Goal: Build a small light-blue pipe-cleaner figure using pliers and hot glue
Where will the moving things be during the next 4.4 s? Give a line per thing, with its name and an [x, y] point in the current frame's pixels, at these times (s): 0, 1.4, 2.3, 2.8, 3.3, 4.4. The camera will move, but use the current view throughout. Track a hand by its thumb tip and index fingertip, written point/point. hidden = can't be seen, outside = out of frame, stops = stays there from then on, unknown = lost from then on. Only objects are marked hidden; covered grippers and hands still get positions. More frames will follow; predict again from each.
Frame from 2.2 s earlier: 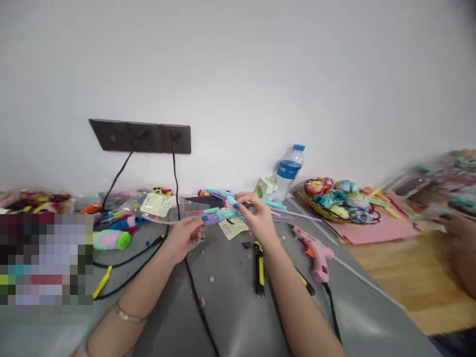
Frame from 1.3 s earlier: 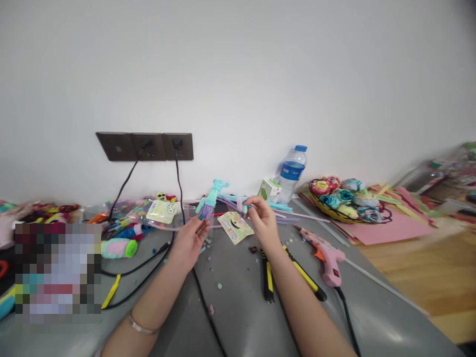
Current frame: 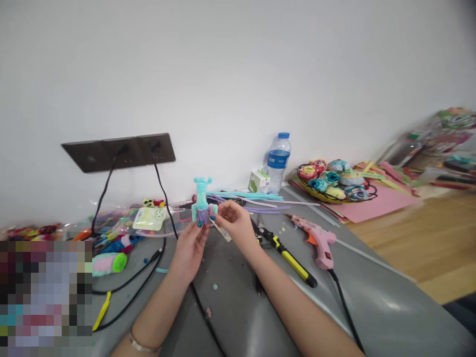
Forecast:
light-blue pipe-cleaner figure: [202, 203] [207, 202] [208, 204] [207, 205] [208, 205] [213, 210]
left hand: [205, 223]/[202, 219] [204, 223]/[196, 218] [203, 227]/[197, 222] [204, 226]/[196, 220] [202, 227]/[196, 221] [202, 232]/[198, 232]
right hand: [209, 216]/[219, 214] [214, 214]/[216, 210] [213, 215]/[216, 212] [212, 215]/[214, 212] [212, 216]/[214, 213] [204, 228]/[206, 217]

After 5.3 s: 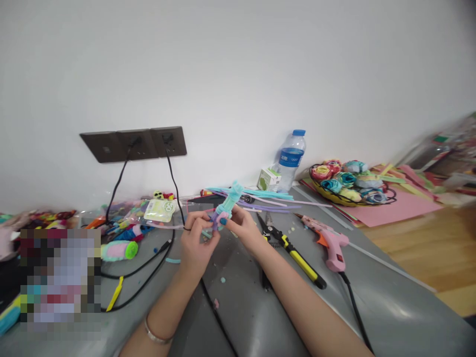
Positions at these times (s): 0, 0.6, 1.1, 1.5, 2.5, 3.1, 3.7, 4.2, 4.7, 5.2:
light-blue pipe-cleaner figure: [227, 206] [237, 202] [237, 205] [236, 207] [237, 206] [237, 205] [236, 205] [214, 197] stops
left hand: [211, 226]/[213, 228] [208, 226]/[212, 219] [215, 227]/[216, 219] [212, 226]/[213, 219] [214, 228]/[215, 223] [215, 228]/[216, 225] [216, 228]/[216, 225] [210, 215]/[210, 218] [213, 218]/[211, 220] [214, 217]/[211, 215]
right hand: [216, 221]/[214, 213] [230, 218]/[224, 212] [229, 222]/[223, 208] [223, 224]/[220, 209] [228, 223]/[224, 209] [228, 222]/[224, 210] [227, 221]/[223, 210] [237, 204]/[222, 205] [226, 209]/[224, 208] [224, 211]/[224, 207]

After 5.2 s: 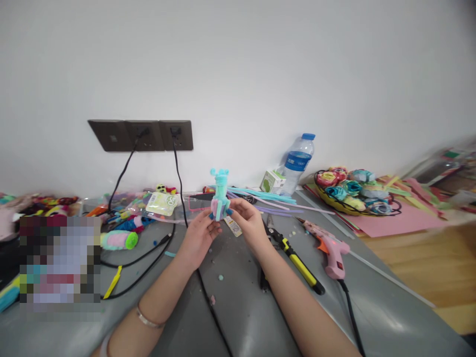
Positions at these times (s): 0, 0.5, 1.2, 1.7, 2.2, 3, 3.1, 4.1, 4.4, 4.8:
light-blue pipe-cleaner figure: [219, 195] [222, 196] [232, 201] [231, 200] [232, 200] [235, 206] [235, 207] [230, 239] [226, 249] [226, 249]
left hand: [217, 214]/[214, 211] [218, 215]/[215, 212] [222, 217]/[217, 214] [222, 218]/[216, 214] [224, 219]/[217, 216] [226, 222]/[221, 218] [224, 219]/[221, 217] [201, 217]/[200, 221] [200, 215]/[199, 219] [196, 212]/[193, 222]
right hand: [227, 209]/[227, 205] [224, 212]/[227, 206] [220, 216]/[221, 207] [222, 215]/[223, 208] [222, 214]/[225, 209] [240, 200]/[238, 200] [241, 200]/[239, 200] [228, 229]/[236, 232] [226, 234]/[234, 239] [231, 210]/[246, 223]

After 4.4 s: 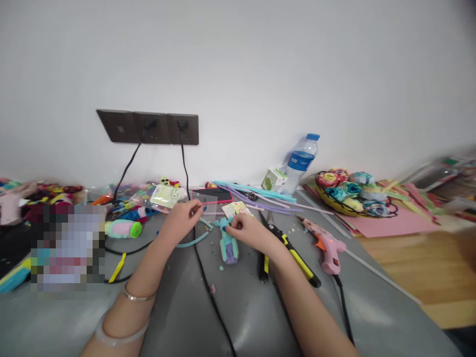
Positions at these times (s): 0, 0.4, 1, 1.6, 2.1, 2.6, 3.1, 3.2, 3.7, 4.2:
yellow and black pliers: [280, 241] [280, 241] [280, 241] [280, 241] [280, 241] [280, 241] [280, 241] [280, 241] [280, 241] [291, 250]
short pink pipe-cleaner piece: hidden hidden hidden [245, 199] [225, 211] [222, 210] [216, 207] [217, 207] [222, 210] [235, 224]
left hand: [203, 208]/[202, 213] [199, 205]/[195, 215] [199, 202]/[199, 211] [213, 212]/[214, 212] [219, 217]/[216, 222] [220, 216]/[222, 216] [214, 213]/[213, 216] [215, 213]/[214, 217] [219, 218]/[222, 218] [234, 230]/[235, 229]
right hand: [228, 228]/[235, 233] [233, 205]/[247, 218] [258, 208]/[249, 205] [240, 200]/[241, 200] [229, 208]/[228, 209] [227, 211]/[224, 213] [262, 250]/[276, 228] [255, 260]/[277, 234] [287, 262]/[291, 250] [279, 270]/[290, 245]

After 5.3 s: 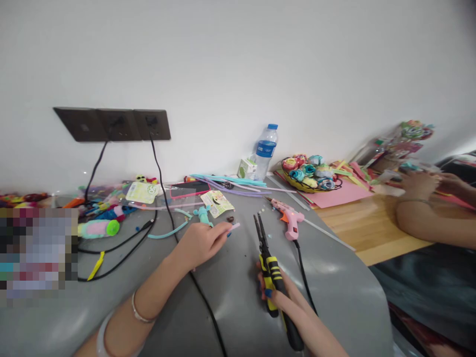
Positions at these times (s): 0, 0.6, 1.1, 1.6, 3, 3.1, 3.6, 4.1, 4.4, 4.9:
yellow and black pliers: [269, 267] [261, 265] [259, 265] [261, 265] [262, 280] [262, 281] [267, 277] [259, 282] stops
short pink pipe-cleaner piece: [234, 227] [238, 234] [240, 236] [238, 233] [235, 228] [236, 229] [235, 233] stops
left hand: [225, 232]/[229, 229] [230, 239]/[233, 234] [230, 241]/[234, 236] [230, 236]/[230, 237] stops
right hand: [267, 286]/[257, 265] [263, 284]/[253, 270] [263, 284]/[254, 268] [262, 285]/[253, 270] [261, 318]/[247, 285] [261, 320]/[249, 290] [262, 308]/[250, 281] [257, 323]/[243, 283] [254, 324]/[241, 276] [257, 326]/[240, 283]

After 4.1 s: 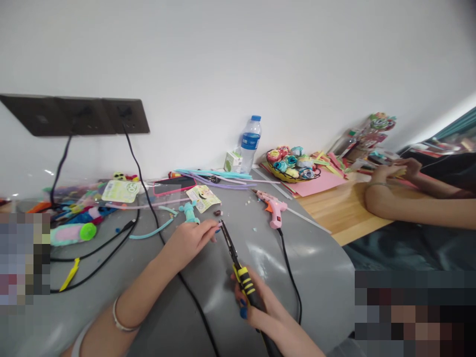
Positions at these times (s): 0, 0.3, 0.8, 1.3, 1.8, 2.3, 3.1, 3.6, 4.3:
yellow and black pliers: [241, 274] [239, 274] [240, 276] [243, 270] [247, 267] [239, 272] [239, 276] [251, 261] [243, 192]
left hand: [216, 228]/[219, 230] [215, 229]/[218, 230] [215, 230]/[217, 232] [213, 231]/[218, 227] [211, 227]/[215, 224] [212, 228]/[216, 227] [213, 231]/[216, 231] [206, 218]/[212, 215] [211, 227]/[212, 226]
right hand: [243, 312]/[230, 275] [240, 314]/[228, 269] [243, 315]/[227, 275] [243, 307]/[234, 278] [248, 296]/[231, 275] [243, 311]/[228, 272] [238, 309]/[228, 279] [254, 289]/[235, 267] [240, 209]/[244, 191]

